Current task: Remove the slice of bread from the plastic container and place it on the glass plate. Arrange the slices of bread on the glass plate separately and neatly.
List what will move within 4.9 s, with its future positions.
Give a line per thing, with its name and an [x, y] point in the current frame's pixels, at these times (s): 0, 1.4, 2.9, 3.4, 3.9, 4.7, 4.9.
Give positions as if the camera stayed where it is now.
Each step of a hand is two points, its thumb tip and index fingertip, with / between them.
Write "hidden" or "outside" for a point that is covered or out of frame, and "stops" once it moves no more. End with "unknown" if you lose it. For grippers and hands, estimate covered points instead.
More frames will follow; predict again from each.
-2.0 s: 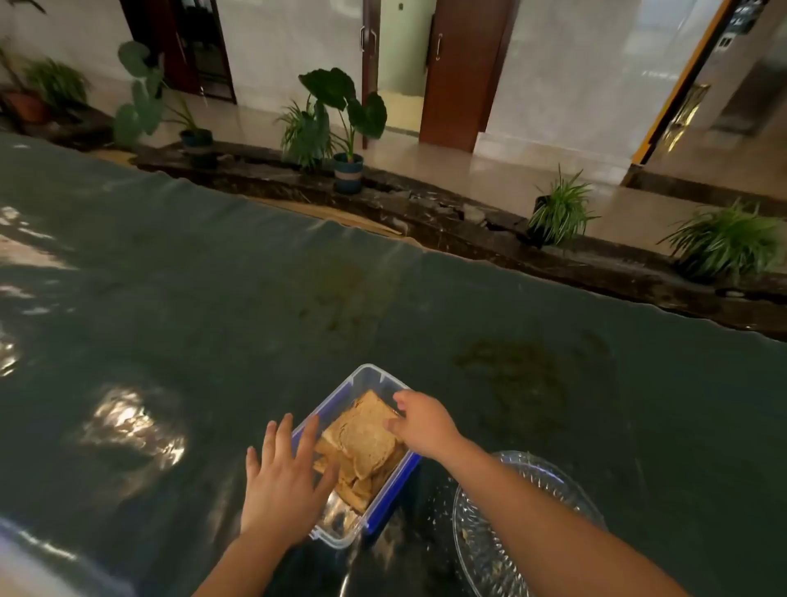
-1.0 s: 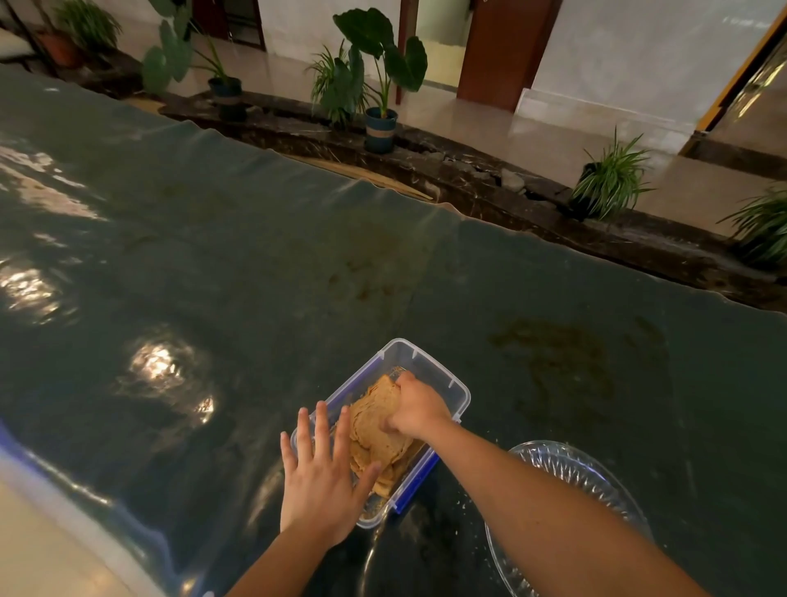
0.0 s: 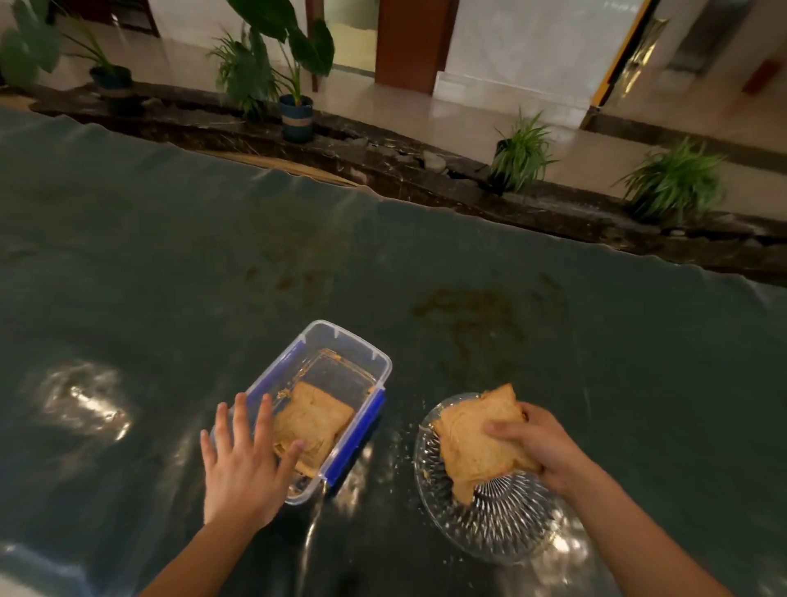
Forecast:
bread slice with ridged surface: [310, 425] [307, 431] [475, 429] [486, 461] [494, 466] [502, 438] [501, 437]
bread slice with ragged edge: [480, 438] [481, 461] [481, 461] hidden hidden hidden hidden
left hand: [297, 437]/[262, 397] [296, 435]/[266, 399] [297, 437]/[264, 399] [312, 439]/[286, 399] [457, 459]/[452, 442] [478, 446]/[478, 423] [475, 446]/[468, 420]
right hand: [484, 434]/[490, 415] [307, 413]/[319, 393] [485, 431]/[500, 420] [501, 466]/[518, 450] [516, 460]/[524, 457] [515, 446]/[526, 434] [516, 448]/[528, 434]

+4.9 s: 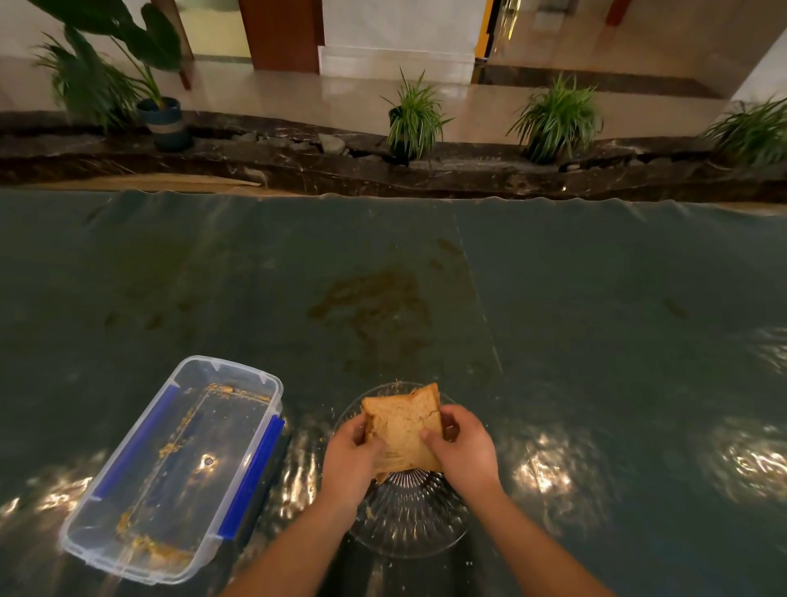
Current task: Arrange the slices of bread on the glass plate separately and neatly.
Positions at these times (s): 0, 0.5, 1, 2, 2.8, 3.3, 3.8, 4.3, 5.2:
bread slice with ridged surface: [402, 428] [400, 444] [416, 487] [412, 480] [412, 499] [415, 505] [412, 492] [414, 487] [433, 439]
square bread slice: hidden hidden hidden hidden hidden hidden hidden [365, 502] [366, 455]
left hand: [380, 444]/[372, 417] [380, 454]/[372, 425] [388, 480]/[381, 459] [376, 468]/[363, 442] [362, 464]/[358, 443] [370, 461]/[384, 471] [379, 475]/[377, 462] [376, 476]/[372, 462] [353, 443]/[343, 425]
right hand: [423, 433]/[434, 414] [420, 455]/[432, 433] [437, 493]/[449, 475] [426, 474]/[432, 443] [434, 491]/[437, 462] [436, 494]/[437, 463] [429, 480]/[439, 455] [436, 480]/[447, 469] [459, 439]/[462, 420]

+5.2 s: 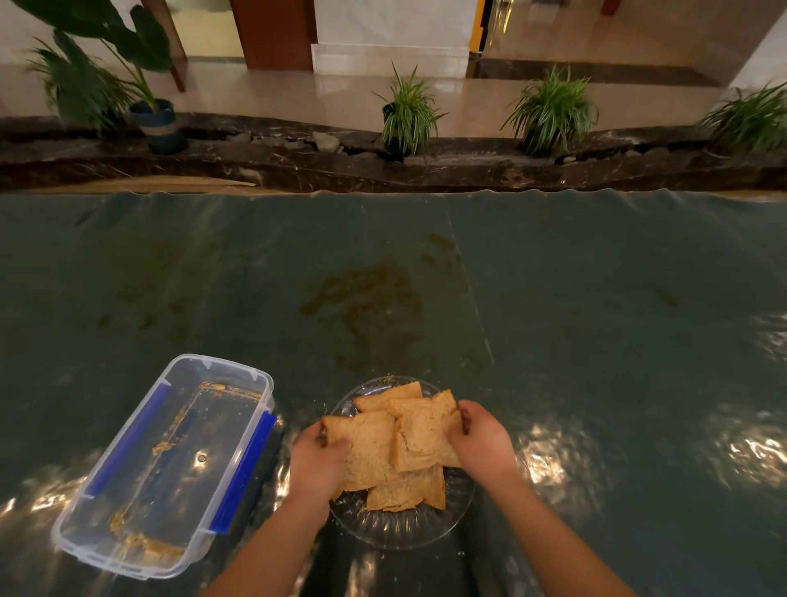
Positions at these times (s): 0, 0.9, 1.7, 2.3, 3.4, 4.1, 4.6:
bread slice with ridged surface: [425, 432] [424, 429] [423, 429] [423, 429] [430, 444] [420, 456] [443, 438]
square bread slice: [359, 449] [369, 467] [368, 469] [356, 453] stops
left hand: [345, 438]/[335, 420] [403, 416]/[382, 408] [401, 418]/[386, 411] [378, 534]/[375, 493] [373, 504]/[380, 488] [375, 506]/[378, 492] [394, 585]/[374, 520]
right hand: [451, 431]/[454, 413] [423, 483]/[434, 475] [435, 493]/[437, 475] [445, 456]/[452, 429] [461, 465]/[467, 456] [409, 437]/[406, 417] [368, 499]/[351, 412]

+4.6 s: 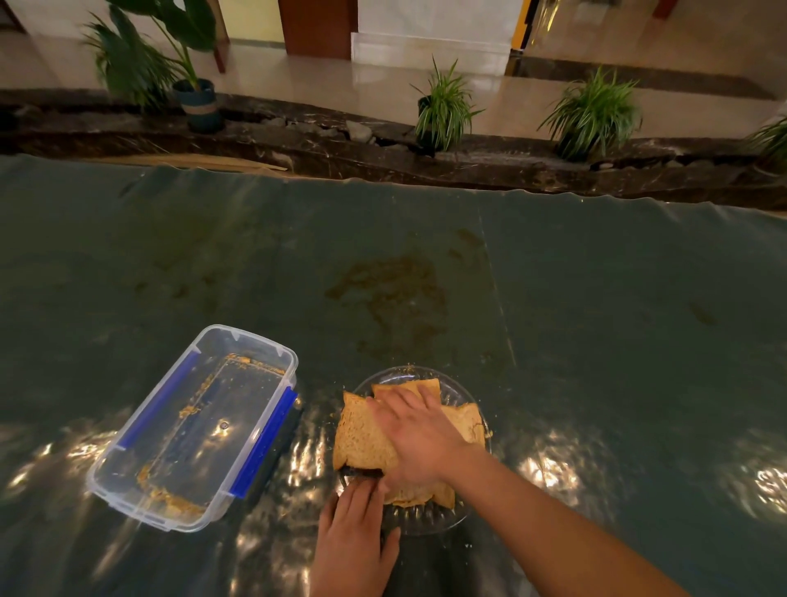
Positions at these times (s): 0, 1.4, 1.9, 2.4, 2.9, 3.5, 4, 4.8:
bread slice with ridged surface: [460, 431] [453, 453] [455, 445] [452, 440] stops
square bread slice: [362, 434] [362, 434] [362, 434] [362, 434] [362, 434] [379, 440] stops
left hand: [400, 567]/[385, 503] [403, 561]/[388, 502] [406, 532]/[397, 480] [389, 526]/[392, 485] [350, 495]/[355, 473] [359, 465]/[356, 431] [361, 445]/[360, 405] [362, 456]/[360, 416]
right hand: [381, 482]/[371, 396] [425, 379]/[425, 374] [485, 441]/[482, 431] [480, 438]/[477, 423] [490, 446]/[483, 433] [485, 441]/[479, 429] [478, 434]/[477, 422] [483, 439]/[482, 424]

